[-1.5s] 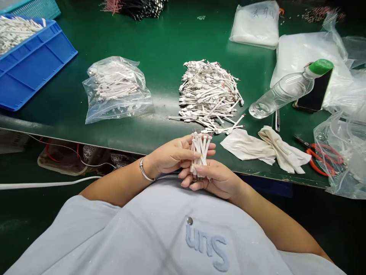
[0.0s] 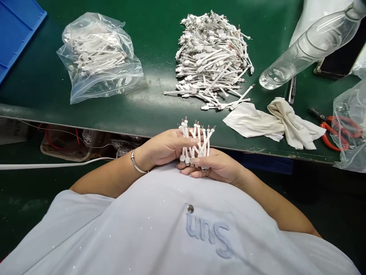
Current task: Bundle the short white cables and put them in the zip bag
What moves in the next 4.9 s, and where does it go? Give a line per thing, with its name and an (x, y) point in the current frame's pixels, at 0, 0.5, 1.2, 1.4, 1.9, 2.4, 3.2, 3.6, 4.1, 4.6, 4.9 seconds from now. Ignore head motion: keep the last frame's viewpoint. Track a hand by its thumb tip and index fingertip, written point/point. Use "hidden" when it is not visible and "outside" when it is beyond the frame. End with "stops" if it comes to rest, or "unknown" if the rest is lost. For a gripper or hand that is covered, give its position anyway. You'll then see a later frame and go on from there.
bunch of short white cables: (194, 144) (194, 144) (194, 145) (194, 144) (185, 126) (182, 130) stops
left hand: (204, 142)/(205, 145) (200, 151)/(209, 141) (205, 149)/(205, 131) (208, 154)/(208, 136) (195, 119)/(199, 110) (188, 120)/(194, 114) (186, 119)/(193, 114) (184, 118)/(192, 113) (186, 119)/(193, 113) (185, 120)/(194, 115) (185, 120)/(194, 116)
right hand: (190, 162)/(182, 160) (192, 169)/(182, 162) (189, 168)/(181, 163) (186, 167)/(180, 164) (198, 150)/(195, 151) (210, 133)/(206, 147) (202, 140)/(205, 153) (209, 136)/(203, 147) (203, 146)/(216, 149) (201, 142)/(203, 152) (206, 133)/(203, 150)

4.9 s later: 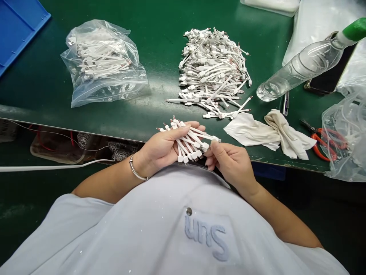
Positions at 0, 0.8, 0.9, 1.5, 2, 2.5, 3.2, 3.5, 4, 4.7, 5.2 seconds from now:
bunch of short white cables: (187, 140) (189, 140) (190, 140) (192, 139) (190, 130) (197, 144) (196, 145) (198, 146) (201, 149) stops
left hand: (189, 128)/(198, 125) (189, 127)/(198, 124) (190, 127)/(198, 124) (191, 125)/(200, 123) (194, 116)/(204, 114) (199, 164)/(217, 158) (172, 160)/(177, 160) (203, 152)/(198, 170) (209, 154)/(202, 169) (212, 157)/(204, 168) (211, 158)/(195, 168)
right hand: (211, 142)/(206, 157) (204, 148)/(204, 158) (199, 155)/(197, 162) (194, 153)/(191, 164) (186, 165)/(183, 170) (191, 166)/(185, 157) (191, 158)/(182, 156) (203, 154)/(189, 160) (204, 159)/(192, 162) (210, 157)/(192, 168) (198, 165)/(188, 166)

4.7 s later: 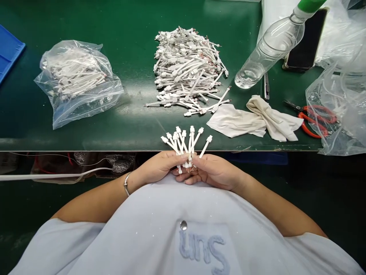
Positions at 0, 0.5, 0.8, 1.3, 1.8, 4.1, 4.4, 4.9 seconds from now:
bunch of short white cables: (185, 147) (183, 147) (181, 148) (173, 153) (133, 142) hidden hidden hidden
clear zip bag of white cables: (79, 83) (79, 83) (79, 83) (79, 83) (79, 83) hidden (70, 75) (70, 75)
left hand: (193, 156)/(190, 169) (192, 158)/(182, 170) (190, 157)/(182, 171) (174, 185)/(170, 184) (126, 142)/(133, 144) unknown
right hand: (190, 156)/(177, 170) (181, 167)/(174, 169) (183, 160)/(173, 167) (170, 166)/(183, 178) (120, 151)/(138, 157) (134, 161)/(129, 148) (172, 154)/(166, 144) (220, 115)/(214, 109)

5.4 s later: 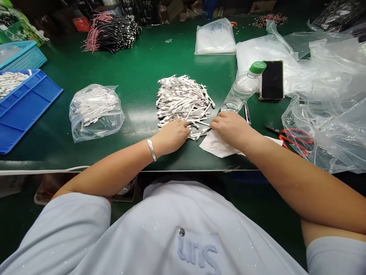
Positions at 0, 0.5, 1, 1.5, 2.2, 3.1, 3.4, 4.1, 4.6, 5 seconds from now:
bunch of short white cables: hidden hidden hidden hidden (182, 140) (189, 133) (190, 133) (173, 121) (167, 120) (161, 124)
left hand: (187, 136)/(183, 139) (172, 130)/(172, 131) (164, 131)/(165, 131) (183, 144)/(182, 144) (174, 144)/(177, 135) (174, 138)/(178, 134) (174, 137)/(179, 132) (160, 118)/(157, 125) (172, 130)/(165, 136) (165, 123)/(162, 130)
right hand: (217, 128)/(216, 132) (221, 128)/(220, 134) (207, 131)/(205, 135) (200, 132)/(202, 132) (186, 133)/(182, 135) (201, 142)/(200, 143) (197, 142)/(197, 134) (188, 132)/(186, 122) (177, 89)/(181, 100) (184, 113)/(194, 118)

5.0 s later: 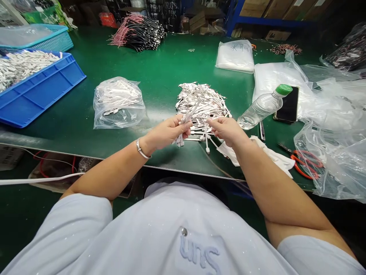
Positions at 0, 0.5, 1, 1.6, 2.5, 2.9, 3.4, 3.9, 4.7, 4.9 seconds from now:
bunch of short white cables: (185, 125) (188, 137) (189, 132) (191, 138) (191, 139) (194, 127) (193, 127) (193, 129) (191, 131) (189, 129)
left hand: (195, 124)/(189, 130) (200, 136)/(196, 139) (200, 135)/(200, 136) (202, 135)/(200, 136) (207, 135)/(204, 138) (212, 118)/(208, 123) (197, 123)/(200, 122) (199, 123)/(200, 127) (200, 125)/(203, 125) (198, 122)/(200, 124)
right hand: (207, 118)/(214, 125) (195, 131)/(198, 109) (203, 136)/(192, 135) (198, 127)/(200, 112) unknown

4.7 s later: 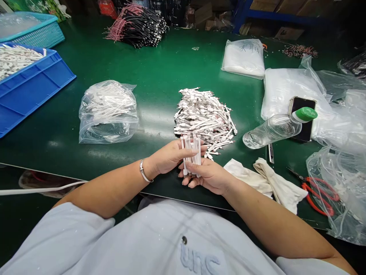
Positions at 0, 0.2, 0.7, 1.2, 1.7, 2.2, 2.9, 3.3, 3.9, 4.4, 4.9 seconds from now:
bunch of short white cables: (191, 155) (188, 153) (180, 146) (180, 145) (180, 145) (182, 146) (184, 147) stops
left hand: (202, 152)/(205, 147) (200, 147)/(202, 148) (185, 135)/(192, 134) (183, 134)/(190, 130) (183, 134)/(191, 130) (184, 133)/(192, 132) (184, 134)/(193, 133) (184, 133)/(194, 131) (184, 132)/(196, 128) (188, 135)/(199, 133) (186, 133)/(197, 132)
right hand: (183, 162)/(180, 168) (183, 168)/(181, 171) (192, 154)/(193, 159) (192, 153)/(194, 161) (190, 157)/(193, 165) (188, 158)/(191, 160) (190, 154)/(191, 158) (187, 161)/(190, 166) (183, 169)/(186, 166) (177, 169)/(181, 175) (182, 172)/(184, 180)

